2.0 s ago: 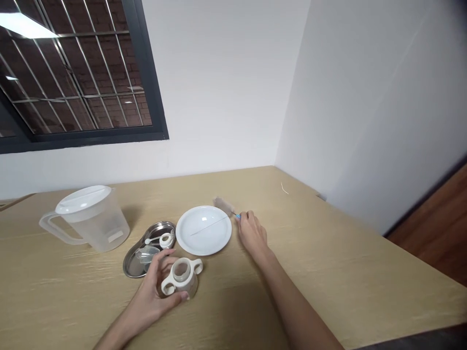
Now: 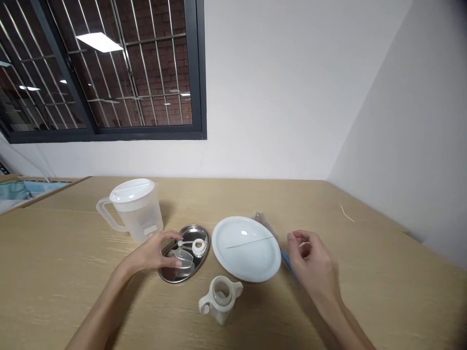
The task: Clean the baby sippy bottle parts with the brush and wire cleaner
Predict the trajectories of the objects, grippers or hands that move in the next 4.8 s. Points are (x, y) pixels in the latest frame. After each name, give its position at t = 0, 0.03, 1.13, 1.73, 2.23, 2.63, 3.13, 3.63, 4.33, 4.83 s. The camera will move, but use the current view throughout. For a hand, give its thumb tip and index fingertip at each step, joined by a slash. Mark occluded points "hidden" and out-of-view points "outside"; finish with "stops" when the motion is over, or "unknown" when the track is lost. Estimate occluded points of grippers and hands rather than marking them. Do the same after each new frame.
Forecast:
clear valve disc with weighted straw: (188, 243) (188, 243) hidden (198, 235) (184, 231) (183, 218) (205, 245) (218, 269) (223, 284) (224, 290)
left hand: (179, 262)/(182, 240) (180, 257)/(182, 239) (205, 243)/(207, 240) (210, 247)/(209, 240) (189, 230)/(185, 223) (187, 224)/(181, 212) (203, 252)/(197, 231) (218, 281)/(219, 253) (225, 298)/(233, 276) (224, 301)/(234, 279)

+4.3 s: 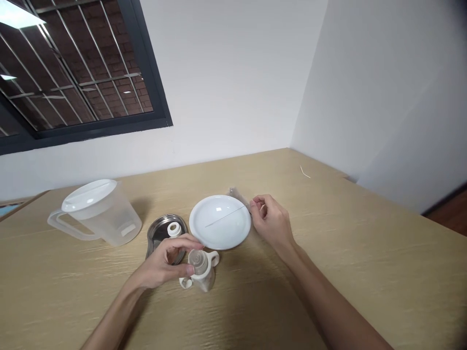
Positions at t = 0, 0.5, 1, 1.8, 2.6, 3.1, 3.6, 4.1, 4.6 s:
clear sippy bottle with white handles: (202, 272) (202, 272) (201, 274) (204, 268) (206, 269) (208, 268) (193, 273) (193, 279) (193, 279)
clear valve disc with weighted straw: (197, 260) (199, 264) (201, 263) (210, 260) (210, 262) (210, 261) (194, 266) stops
white screw collar ring: (174, 229) (174, 229) (174, 229) (163, 236) (172, 232) (178, 231) (177, 229) (164, 212) (153, 211)
left hand: (195, 271)/(203, 250) (195, 274)/(205, 253) (195, 278)/(206, 257) (206, 280)/(205, 260) (204, 281)/(205, 261) (206, 282)/(205, 260) (187, 285)/(182, 247) (156, 229)/(140, 212) (142, 223)/(135, 211)
right hand: (252, 203)/(254, 205) (250, 205)/(252, 205) (249, 205)/(253, 206) (156, 239)/(155, 239) (161, 246)/(161, 237) (171, 230)/(169, 226) (171, 234)/(167, 226) (148, 212)/(152, 207) (146, 208)/(149, 214)

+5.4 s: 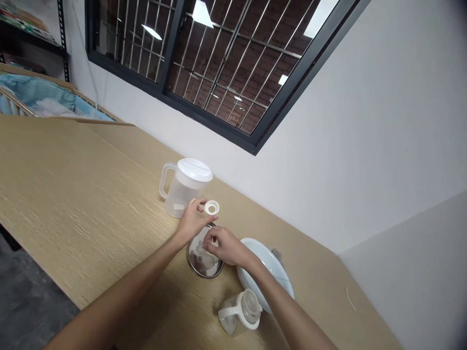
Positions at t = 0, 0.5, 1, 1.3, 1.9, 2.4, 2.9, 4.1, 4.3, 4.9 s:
white screw collar ring: (212, 207) (223, 222) (224, 226) (224, 226) (226, 226) (227, 224) (228, 226) stops
clear silicone nipple: (216, 239) (228, 229) (225, 226) (225, 227) (226, 226) (226, 224) (228, 226) stops
left hand: (215, 216)/(209, 202) (221, 227)/(223, 214) (223, 230)/(225, 218) (225, 234)/(226, 219) (226, 233)/(226, 218) (227, 232)/(227, 218) (229, 234)/(228, 218) (229, 233)/(226, 220) stops
right hand: (207, 246)/(206, 248) (234, 225)/(233, 228) (232, 225)/(229, 227) (229, 224)/(229, 226) (227, 224)/(230, 221) (231, 229)/(233, 222) (230, 229)/(233, 224) (231, 222)/(232, 226) stops

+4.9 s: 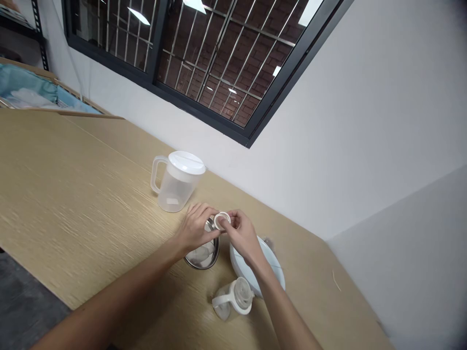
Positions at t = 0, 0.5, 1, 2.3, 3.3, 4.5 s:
white screw collar ring: (222, 221) (224, 222) (243, 247) (249, 294) (246, 295) (243, 295)
clear silicone nipple: (222, 221) (224, 221) (245, 246) (254, 290) hidden (248, 286)
left hand: (222, 226)/(220, 215) (230, 233)/(222, 214) (243, 260)/(243, 233) (238, 317)/(240, 285) (238, 314)/(236, 287) (245, 321)/(245, 296)
right hand: (221, 216)/(226, 217) (256, 227)/(251, 231) (257, 243)/(239, 247) (250, 310)/(240, 282) (250, 304)/(239, 299) (254, 312)/(235, 283)

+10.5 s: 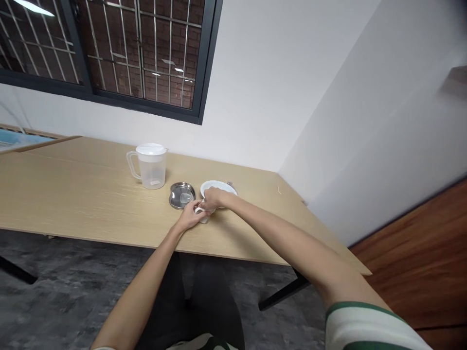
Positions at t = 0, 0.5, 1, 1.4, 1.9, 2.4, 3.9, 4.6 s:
clear sippy bottle with white handles: (204, 215) (205, 215) (204, 218) (204, 218) (204, 218) (205, 218) (178, 165) (185, 180)
white screw collar ring: hidden hidden (205, 210) (206, 211) (204, 210) hidden (176, 157) (182, 170)
clear silicone nipple: hidden hidden hidden hidden hidden hidden (175, 153) (181, 166)
clear plastic bottle cap: (186, 198) (186, 198) (186, 198) (186, 198) (186, 198) (186, 198) (188, 197) (203, 186)
left hand: (209, 212)/(207, 205) (213, 214)/(211, 210) (213, 219)/(211, 210) (213, 219)/(210, 211) (214, 220)/(211, 207) (212, 221)/(207, 206) (184, 171)/(174, 155) (188, 183)/(180, 168)
right hand: (204, 207)/(206, 202) (206, 209)/(208, 203) (208, 218)/(204, 209) (211, 216)/(207, 213) (206, 219)/(206, 207) (197, 206)/(200, 201) (191, 197)/(190, 191) (200, 189)/(203, 183)

